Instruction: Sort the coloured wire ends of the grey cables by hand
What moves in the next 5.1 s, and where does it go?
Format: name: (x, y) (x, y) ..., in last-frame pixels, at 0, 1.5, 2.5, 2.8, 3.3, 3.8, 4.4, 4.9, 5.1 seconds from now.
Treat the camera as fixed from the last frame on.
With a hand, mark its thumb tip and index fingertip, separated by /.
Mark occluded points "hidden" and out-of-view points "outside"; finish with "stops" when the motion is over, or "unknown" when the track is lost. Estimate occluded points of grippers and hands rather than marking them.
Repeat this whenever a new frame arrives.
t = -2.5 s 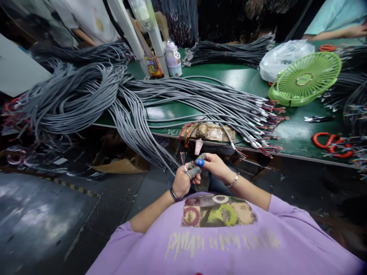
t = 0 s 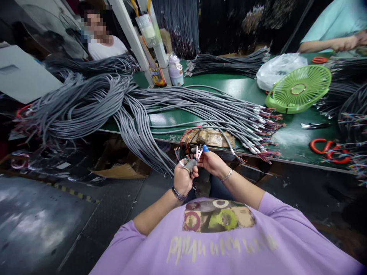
grey cables with coloured wire ends: (182, 163) (188, 169) (185, 166) (185, 166) (186, 176) (199, 188) (195, 185) (192, 176) (192, 178)
left hand: (195, 160)/(193, 164) (196, 169)/(195, 173) (196, 162)/(194, 167) (197, 163)/(195, 167) (196, 170)/(201, 169) (204, 190)/(207, 185) (204, 186)/(202, 190) (195, 177)/(195, 180) (198, 179)/(197, 180)
right hand: (203, 145)/(196, 153) (196, 166)/(198, 169) (202, 143)/(196, 151) (206, 143)/(196, 151) (209, 160)/(205, 163) (203, 186)/(204, 182) (200, 183)/(201, 181) (198, 173)/(200, 174) (194, 175)/(198, 174)

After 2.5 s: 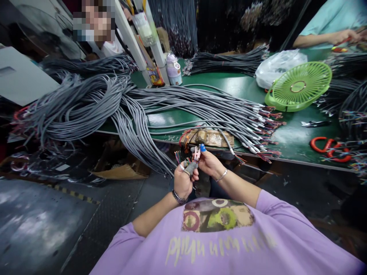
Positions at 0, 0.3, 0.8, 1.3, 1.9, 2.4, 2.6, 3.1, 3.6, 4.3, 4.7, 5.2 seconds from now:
grey cables with coloured wire ends: (183, 167) (184, 166) (185, 176) (198, 189) (194, 186) (191, 176) (191, 178) (193, 177) (192, 178) (193, 178) (193, 174) (193, 169)
left hand: (195, 163)/(193, 167) (195, 164)/(194, 167) (194, 171)/(200, 170) (203, 191)/(206, 186) (203, 187)/(201, 190) (194, 177)/(194, 180) (197, 180)/(196, 180) (199, 177)/(198, 181) (199, 179)/(198, 182) (199, 177)/(197, 183) (196, 175)/(194, 179) (196, 170)/(194, 173)
right hand: (201, 143)/(195, 151) (204, 143)/(195, 151) (208, 160)/(204, 163) (202, 186)/(203, 183) (199, 184)/(200, 182) (197, 174)/(199, 174) (193, 175)/(197, 175) (199, 174)/(198, 175) (196, 176)/(196, 172) (198, 172)/(200, 173) (205, 155)/(202, 162) (200, 149)/(196, 156)

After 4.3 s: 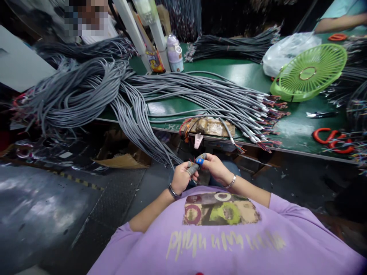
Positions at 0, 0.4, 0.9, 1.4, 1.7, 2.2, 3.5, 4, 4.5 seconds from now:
grey cables with coloured wire ends: (193, 166) (192, 162) (192, 157) (193, 155) (195, 155) (193, 159) (193, 159) (193, 155) (193, 155)
left hand: (198, 165)/(196, 171) (195, 163)/(193, 167) (195, 158)/(193, 161) (196, 155)/(194, 158) (198, 155)/(195, 158) (197, 158)/(196, 163) (196, 158)/(196, 162) (195, 154)/(195, 159) (196, 155)/(196, 159)
right hand: (197, 160)/(199, 161) (205, 144)/(201, 151) (200, 137)/(196, 145) (200, 135)/(196, 143) (202, 134)/(195, 143) (200, 140)/(199, 144) (202, 134)/(195, 141) stops

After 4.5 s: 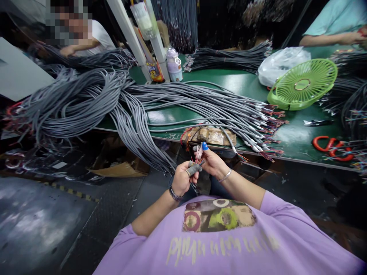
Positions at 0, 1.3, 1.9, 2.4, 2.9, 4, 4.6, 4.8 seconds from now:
grey cables with coloured wire ends: (195, 166) (195, 177) (193, 172) (193, 171) (192, 173) (195, 166) stops
left hand: (199, 165)/(199, 170) (206, 180)/(202, 184) (196, 172)/(196, 174) (196, 171)/(196, 175) (198, 173)/(197, 176) (201, 164)/(200, 169) (202, 166)/(200, 172) (200, 167)/(199, 172)
right hand: (203, 141)/(197, 149) (198, 176)/(200, 175) (199, 171)/(201, 171) (199, 165)/(200, 168) (197, 170)/(198, 171) (202, 146)/(199, 152) (205, 143)/(198, 152) (201, 146)/(198, 152)

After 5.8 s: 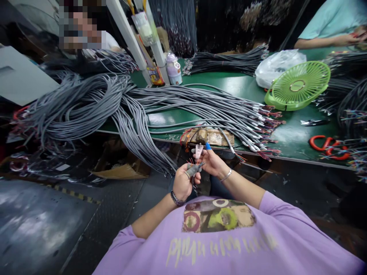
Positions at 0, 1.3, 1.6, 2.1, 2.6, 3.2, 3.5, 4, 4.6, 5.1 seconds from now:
grey cables with coloured wire ends: (193, 167) (192, 170) (197, 176) (194, 173) (192, 175) (190, 170) stops
left hand: (198, 166)/(198, 170) (197, 170)/(197, 174) (205, 178)/(204, 181) (201, 173)/(200, 176) (198, 176)/(200, 180) (193, 169)/(195, 172) (193, 169)/(195, 174) (196, 172)/(197, 176) (194, 172)/(194, 176) (195, 171)/(194, 175)
right hand: (204, 143)/(196, 151) (199, 156)/(198, 163) (198, 173)/(200, 174) (201, 169)/(203, 170) (194, 171)/(197, 172) (196, 168)/(201, 170) (197, 169)/(200, 171) (196, 170)/(199, 171) (198, 165)/(200, 168) (199, 163)/(202, 166)

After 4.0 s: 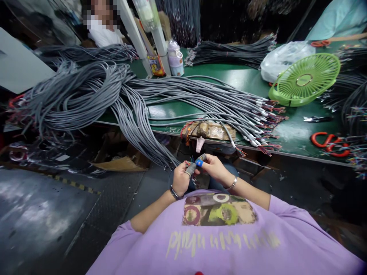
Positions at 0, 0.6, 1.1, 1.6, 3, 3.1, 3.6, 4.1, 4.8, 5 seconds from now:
left hand: (196, 165)/(197, 169) (194, 164)/(194, 169) (195, 164)/(194, 168) (195, 158)/(195, 162) (198, 160)/(197, 165) (196, 159)/(197, 164) stops
right hand: (196, 163)/(199, 164) (199, 158)/(201, 161) (200, 156)/(202, 159) (201, 141)/(198, 148) (203, 140)/(197, 146) (199, 143)/(196, 146) (202, 136)/(195, 143) (200, 140)/(197, 144) (203, 135)/(196, 143) (205, 135)/(196, 143)

